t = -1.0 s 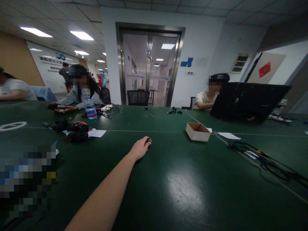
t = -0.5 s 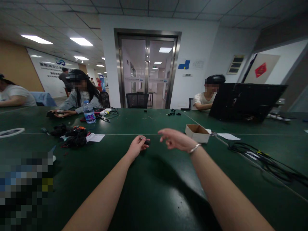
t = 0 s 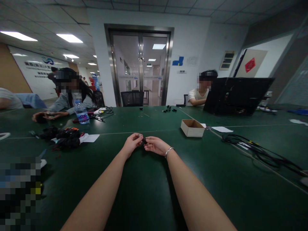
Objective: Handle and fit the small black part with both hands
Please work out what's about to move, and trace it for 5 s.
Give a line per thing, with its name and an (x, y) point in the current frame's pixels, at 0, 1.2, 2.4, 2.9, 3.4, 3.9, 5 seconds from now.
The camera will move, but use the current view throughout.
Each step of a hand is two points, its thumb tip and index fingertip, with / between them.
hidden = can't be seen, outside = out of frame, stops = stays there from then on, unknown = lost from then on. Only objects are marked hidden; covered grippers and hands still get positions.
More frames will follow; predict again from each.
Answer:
right hand: (144, 139)/(145, 138) (146, 136)/(149, 135) (146, 138)/(148, 134) (146, 136)/(148, 135) stops

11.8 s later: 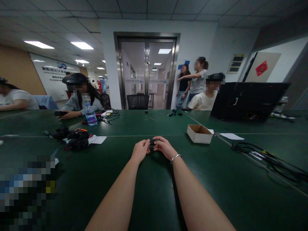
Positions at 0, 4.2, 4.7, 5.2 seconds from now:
right hand: (154, 142)/(154, 139) (155, 152)/(153, 145) (149, 149)/(149, 140) (149, 155)/(151, 148)

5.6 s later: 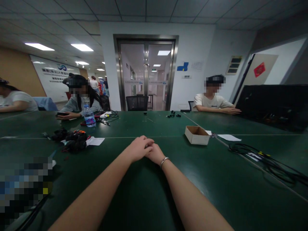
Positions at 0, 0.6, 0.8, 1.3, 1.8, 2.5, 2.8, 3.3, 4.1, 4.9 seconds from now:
left hand: (151, 145)/(154, 142) (144, 142)/(144, 143) (143, 141)/(144, 140) (145, 142)/(144, 140) (144, 142)/(144, 141) (145, 142)/(145, 142) (144, 142)/(145, 142) (143, 141)/(144, 145) (145, 143)/(145, 138) (146, 140)/(144, 138)

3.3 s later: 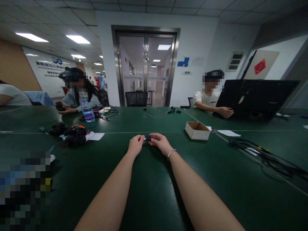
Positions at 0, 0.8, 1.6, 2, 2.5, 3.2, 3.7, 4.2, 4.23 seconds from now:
left hand: (144, 136)/(145, 140) (146, 138)/(145, 133) (147, 135)/(145, 133) (144, 135)/(145, 134) (145, 137)/(145, 137) (144, 135)/(145, 134) stops

